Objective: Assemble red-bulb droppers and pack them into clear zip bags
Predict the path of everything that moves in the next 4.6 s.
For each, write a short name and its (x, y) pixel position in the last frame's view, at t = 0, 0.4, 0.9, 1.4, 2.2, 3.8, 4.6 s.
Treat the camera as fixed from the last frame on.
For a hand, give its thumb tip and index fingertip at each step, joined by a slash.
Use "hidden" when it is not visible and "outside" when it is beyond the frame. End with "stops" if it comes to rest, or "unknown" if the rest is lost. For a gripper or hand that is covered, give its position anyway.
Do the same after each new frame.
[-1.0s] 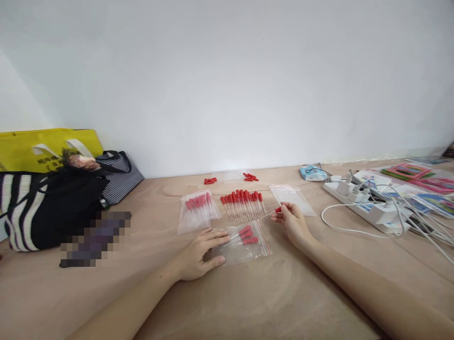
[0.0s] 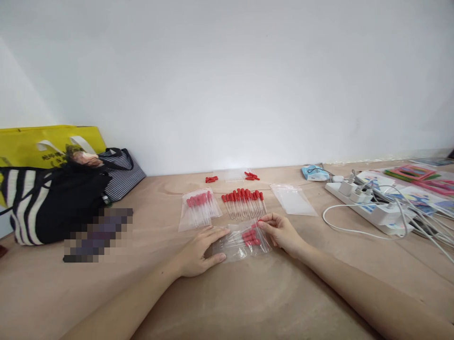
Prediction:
red-bulb dropper: hidden (263, 202) (263, 202) (268, 201) (259, 222) hidden hidden
right hand: (258, 222)/(261, 223) (252, 230)/(253, 237) (262, 198)/(263, 198) (264, 197)/(265, 196) (268, 212)/(275, 211) (259, 203)/(262, 206) unknown

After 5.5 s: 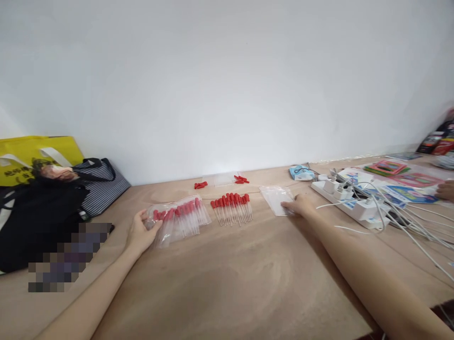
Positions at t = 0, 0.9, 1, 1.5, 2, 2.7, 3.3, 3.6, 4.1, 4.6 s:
clear zip bag: (160, 225) (153, 232) stops
clear zip bag: (278, 199) (204, 259) (205, 260) (213, 260) (232, 250) (234, 248) stops
red-bulb dropper: hidden hidden hidden (248, 207) (261, 210) (253, 229) (242, 253) stops
left hand: (161, 219)/(146, 211) (224, 256)/(228, 241) (220, 257)/(226, 239) (210, 279)/(221, 255) (232, 264)/(240, 248) (225, 268)/(231, 243) (226, 266)/(234, 247) (229, 272)/(234, 247) (225, 266)/(231, 250) (220, 266)/(231, 256)
right hand: (283, 203)/(291, 202) (241, 241)/(249, 243) (248, 218)/(253, 221) (244, 199)/(249, 202) (264, 195)/(265, 195) (260, 217)/(263, 216) (253, 248)/(252, 245) (251, 248)/(251, 249) (256, 202)/(259, 201) (256, 193)/(256, 192)

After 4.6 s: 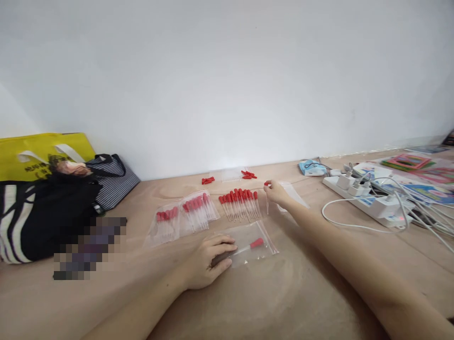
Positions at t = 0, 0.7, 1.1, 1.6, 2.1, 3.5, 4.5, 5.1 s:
red-bulb dropper: (267, 196) (261, 227) (250, 242) hidden hidden hidden hidden hidden
red-bulb dropper: hidden hidden (260, 202) (261, 201) (266, 202) (248, 236) stops
red-bulb dropper: hidden hidden hidden hidden hidden (259, 203) (279, 209) (259, 227)
left hand: (230, 261)/(240, 251) (231, 262)/(240, 241) (232, 261)/(241, 243) (231, 261)/(241, 246) unknown
right hand: (264, 188)/(264, 187) (269, 219)/(274, 215) (261, 235)/(265, 242) (261, 194)/(261, 196) (265, 189)/(267, 192) (260, 216)/(264, 225) (288, 190)/(287, 192) (270, 212)/(273, 215)

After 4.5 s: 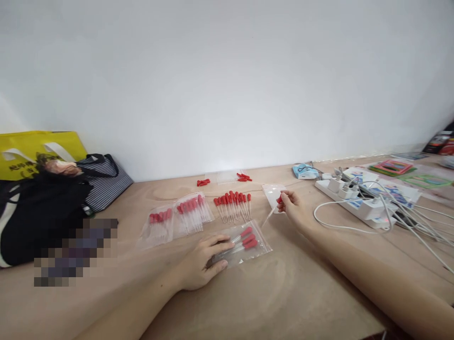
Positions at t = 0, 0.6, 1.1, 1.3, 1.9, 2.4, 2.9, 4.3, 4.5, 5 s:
red-bulb dropper: (272, 211) (253, 228) (243, 239) (242, 241) hidden hidden hidden hidden hidden hidden
red-bulb dropper: hidden hidden hidden hidden (250, 205) (249, 205) (273, 213) (243, 236) hidden hidden
left hand: (224, 263)/(236, 247) (225, 262)/(234, 237) (225, 263)/(233, 238) (225, 263)/(234, 239) (224, 263)/(237, 245) unknown
right hand: (281, 193)/(280, 194) (264, 214)/(267, 216) (252, 230)/(257, 233) (252, 233)/(258, 235) (255, 226)/(255, 232) (244, 197)/(249, 196) (278, 197)/(279, 195) (256, 236)/(256, 233) (253, 236)/(256, 236) (253, 239)/(259, 237)

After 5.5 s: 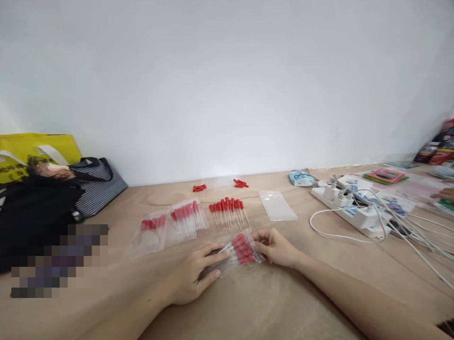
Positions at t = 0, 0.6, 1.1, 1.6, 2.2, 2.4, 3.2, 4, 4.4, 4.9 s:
clear zip bag: (233, 252) (234, 257) (230, 257) (143, 230) (148, 234) stops
clear zip bag: hidden hidden hidden (274, 206) (276, 204) (270, 213) (227, 269) (220, 259) (227, 256) (227, 257)
red-bulb dropper: hidden hidden hidden hidden hidden hidden (246, 212) (250, 211) (262, 220) (258, 227)
left hand: (216, 273)/(232, 255) (233, 244)/(228, 239) (239, 248)/(232, 244) (153, 218)/(145, 217) (177, 228)/(174, 219) (190, 234)/(191, 225) (223, 268)/(225, 244) (225, 280)/(234, 254) (232, 277)/(239, 253) (232, 276)/(238, 247)
right hand: (247, 245)/(250, 251) (250, 257)/(253, 240) (254, 241)/(255, 231) (279, 204)/(287, 201) (287, 199)/(286, 199) unknown

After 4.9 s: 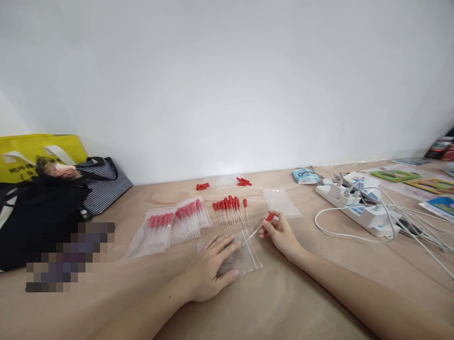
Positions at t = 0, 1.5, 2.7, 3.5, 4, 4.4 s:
clear zip bag: (231, 255) (238, 257) stops
red-bulb dropper: (262, 226) (241, 256) (241, 256) hidden hidden hidden
red-bulb dropper: (246, 211) (245, 209) (254, 235) hidden hidden hidden
red-bulb dropper: hidden hidden (240, 210) (240, 210) (243, 207) (277, 226)
left hand: (236, 274)/(242, 245) (221, 276)/(232, 256) (223, 273)/(233, 245) (223, 276)/(232, 253) stops
right hand: (264, 219)/(269, 213) (243, 201)/(246, 204) (263, 228)/(267, 226) (246, 203)/(246, 206) (247, 193)/(248, 197) (284, 208)/(286, 213)

